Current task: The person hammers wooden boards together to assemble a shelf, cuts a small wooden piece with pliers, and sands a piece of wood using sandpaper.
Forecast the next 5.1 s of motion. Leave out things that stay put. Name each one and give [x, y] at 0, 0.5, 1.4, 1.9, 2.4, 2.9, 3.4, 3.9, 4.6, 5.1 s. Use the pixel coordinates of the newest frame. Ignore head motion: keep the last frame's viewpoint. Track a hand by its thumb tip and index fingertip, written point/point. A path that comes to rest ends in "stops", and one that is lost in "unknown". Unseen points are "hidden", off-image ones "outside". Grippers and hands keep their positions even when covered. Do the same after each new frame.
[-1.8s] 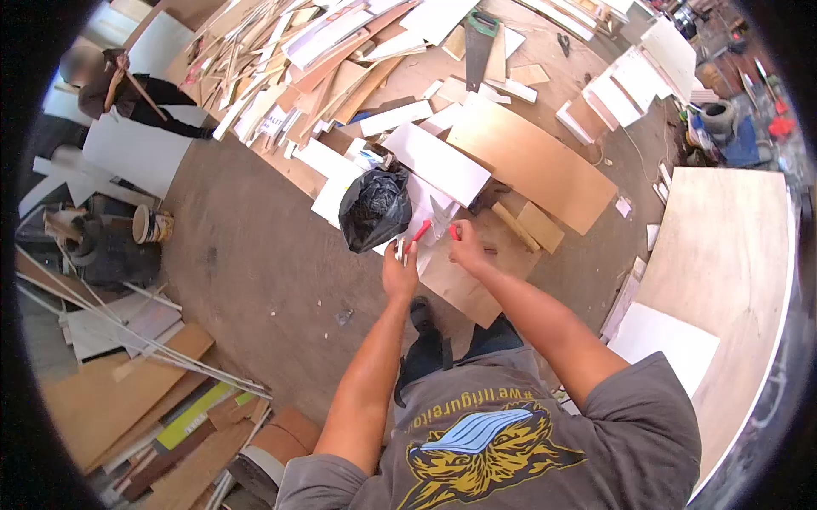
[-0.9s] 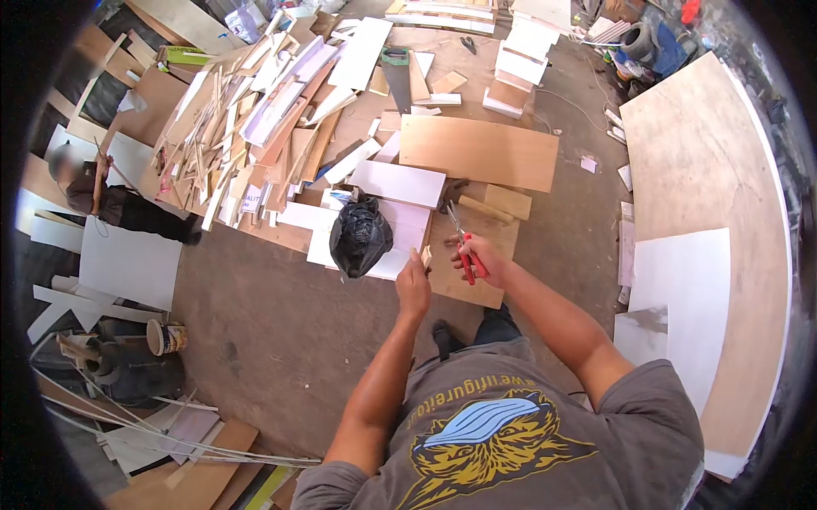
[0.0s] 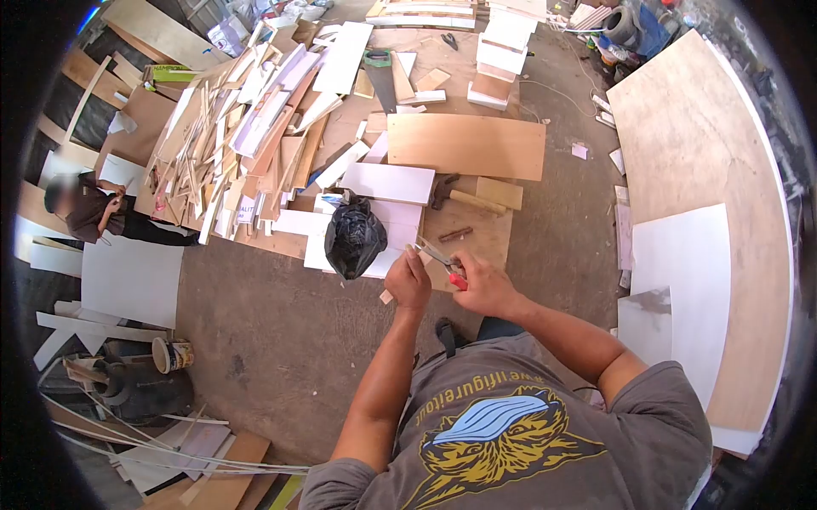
red-handled cutting pliers (snips): [447, 266] [450, 267] [455, 269] [462, 263] [461, 265] [458, 251] [464, 254] stops
small wooden strip: [411, 261] [416, 269] [418, 272] [422, 274] [424, 271] [421, 278] [426, 254] [498, 281] [623, 329] [618, 382]
folded brown sandpaper: [456, 233] [456, 233] [456, 233] [456, 233] [456, 233] [456, 233] [445, 225] [510, 264] [643, 315] [635, 376]
left hand: [410, 249]/[416, 265] [413, 254]/[415, 271] [404, 247]/[422, 277] [408, 253]/[426, 277] [410, 253]/[429, 278] [412, 257]/[425, 277] [427, 255]/[432, 254] [506, 279]/[504, 274] [626, 332]/[621, 321] [622, 385]/[620, 374]
right hand: [458, 286]/[456, 259] [459, 283]/[458, 266] [465, 281]/[456, 258] [470, 274]/[464, 254] [466, 276]/[465, 261] [455, 257]/[459, 236] [449, 229]/[447, 223] [526, 272]/[518, 257] [651, 323]/[647, 310] [642, 379]/[639, 370]

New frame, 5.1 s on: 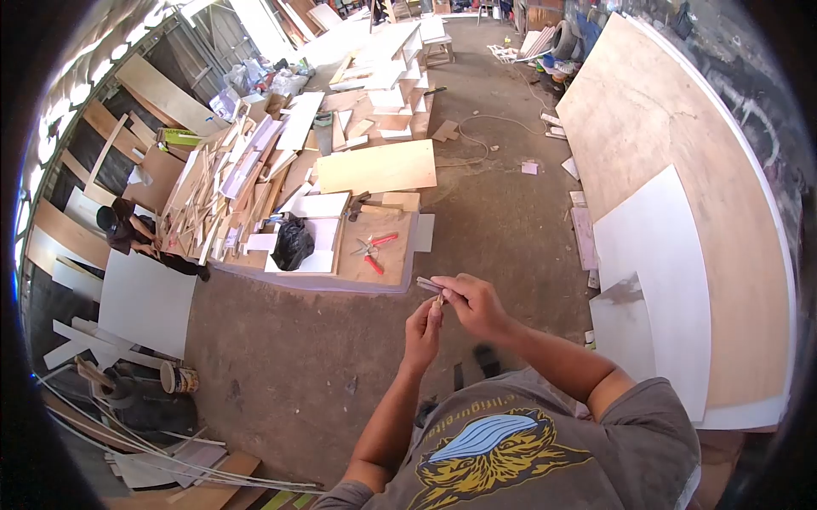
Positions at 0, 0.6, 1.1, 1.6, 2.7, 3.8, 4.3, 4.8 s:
small wooden strip: [437, 305] [306, 394] [258, 339] [250, 307] [228, 308] [338, 323] [366, 323] [350, 317]
folded brown sandpaper: [431, 286] [295, 383] [252, 329] [250, 296] [220, 298] [343, 310] [368, 309] [353, 304]
left hand: [436, 304]/[446, 301] [299, 395]/[316, 393] [253, 337]/[268, 342] [247, 306]/[259, 304] [224, 307]/[235, 309] [335, 322]/[352, 323] [364, 323]/[380, 321] [346, 319]/[362, 318]
right hand: [448, 292]/[437, 281] [299, 391]/[290, 382] [251, 332]/[244, 324] [242, 299]/[240, 293] [208, 305]/[209, 296] [339, 325]/[337, 311] [370, 324]/[368, 310] [353, 319]/[350, 305]

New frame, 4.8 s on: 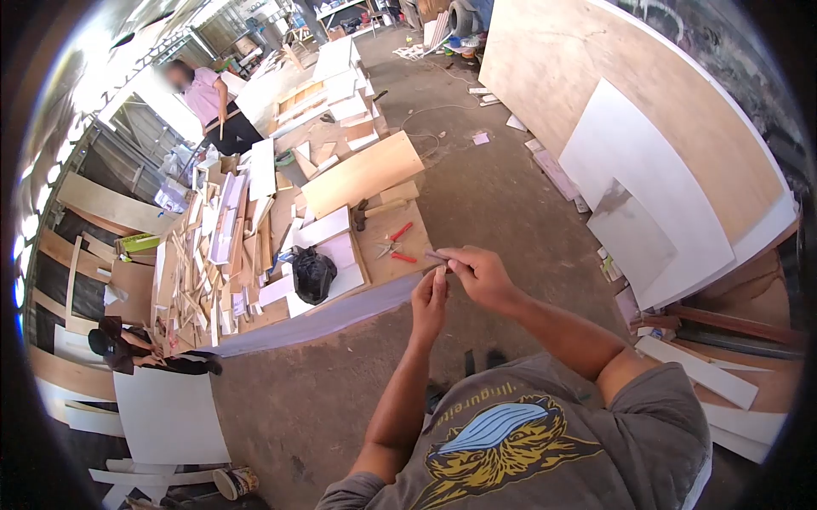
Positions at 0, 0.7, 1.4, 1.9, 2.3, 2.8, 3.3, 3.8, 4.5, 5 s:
small wooden strip: [440, 273] [371, 307] [367, 317] [432, 289] [515, 262] [537, 221] [540, 137] [544, 105] [522, 88] [505, 93]
folded brown sandpaper: [438, 258] [357, 291] [362, 298] [433, 266] [528, 236] [555, 191] [558, 123] [553, 92] [527, 74] [502, 81]
left hand: [440, 274]/[450, 270] [367, 311]/[383, 303] [355, 312]/[384, 319] [419, 280]/[443, 292] [510, 241]/[516, 253] [541, 206]/[545, 210] [539, 132]/[549, 139] [545, 103]/[548, 108] [522, 86]/[528, 93] [505, 91]/[511, 97]
right hand: [453, 261]/[443, 251] [371, 299]/[361, 285] [376, 309]/[361, 293] [451, 274]/[440, 259] [526, 247]/[525, 239] [557, 199]/[556, 195] [562, 127]/[557, 118] [557, 95]/[548, 87] [534, 74]/[524, 69] [510, 80]/[499, 79]

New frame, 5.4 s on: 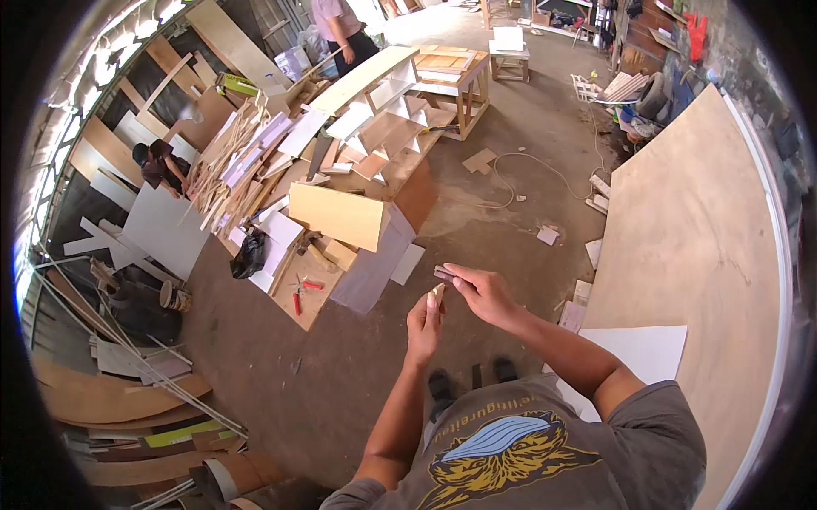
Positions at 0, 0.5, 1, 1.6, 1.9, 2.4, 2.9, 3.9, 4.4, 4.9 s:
small wooden strip: [437, 295] [444, 315] [397, 371] [378, 418] [368, 423] [376, 395] [393, 374] [393, 378] [398, 372] [410, 381]
folded brown sandpaper: [447, 274] [443, 298] [397, 365] [373, 413] [367, 415] [369, 391] [388, 362] [383, 372] [392, 374] [402, 377]
left hand: [431, 294]/[443, 307] [438, 318]/[451, 325] [390, 378]/[409, 378] [370, 422]/[390, 424] [360, 426]/[379, 427] [367, 399]/[388, 404] [384, 376]/[405, 379] [382, 378]/[403, 379] [393, 375]/[409, 369] [412, 382]/[418, 377]
right hand: [455, 280]/[447, 265] [455, 303]/[442, 288] [410, 371]/[396, 355] [386, 419]/[375, 403] [378, 420]/[369, 404] [383, 399]/[372, 381] [402, 369]/[391, 352] [398, 376]/[386, 360] [406, 377]/[393, 362] [416, 375]/[403, 367]

